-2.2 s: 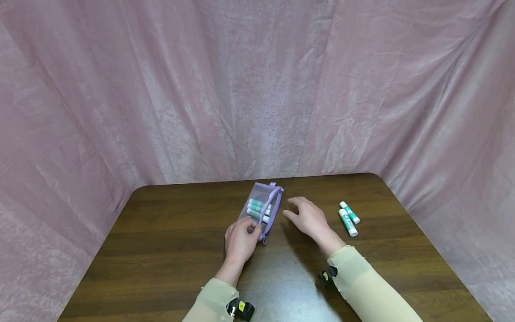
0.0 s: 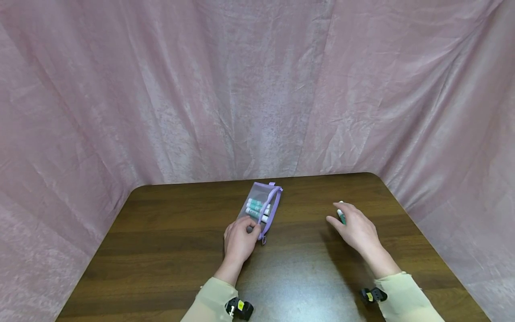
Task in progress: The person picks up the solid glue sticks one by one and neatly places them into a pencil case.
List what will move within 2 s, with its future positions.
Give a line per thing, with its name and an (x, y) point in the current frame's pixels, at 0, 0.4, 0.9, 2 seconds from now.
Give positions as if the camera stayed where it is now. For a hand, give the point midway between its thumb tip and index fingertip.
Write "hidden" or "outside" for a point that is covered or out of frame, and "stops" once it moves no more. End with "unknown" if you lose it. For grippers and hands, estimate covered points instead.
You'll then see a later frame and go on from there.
right hand: (327, 210) (335, 211) (343, 214) (356, 217)

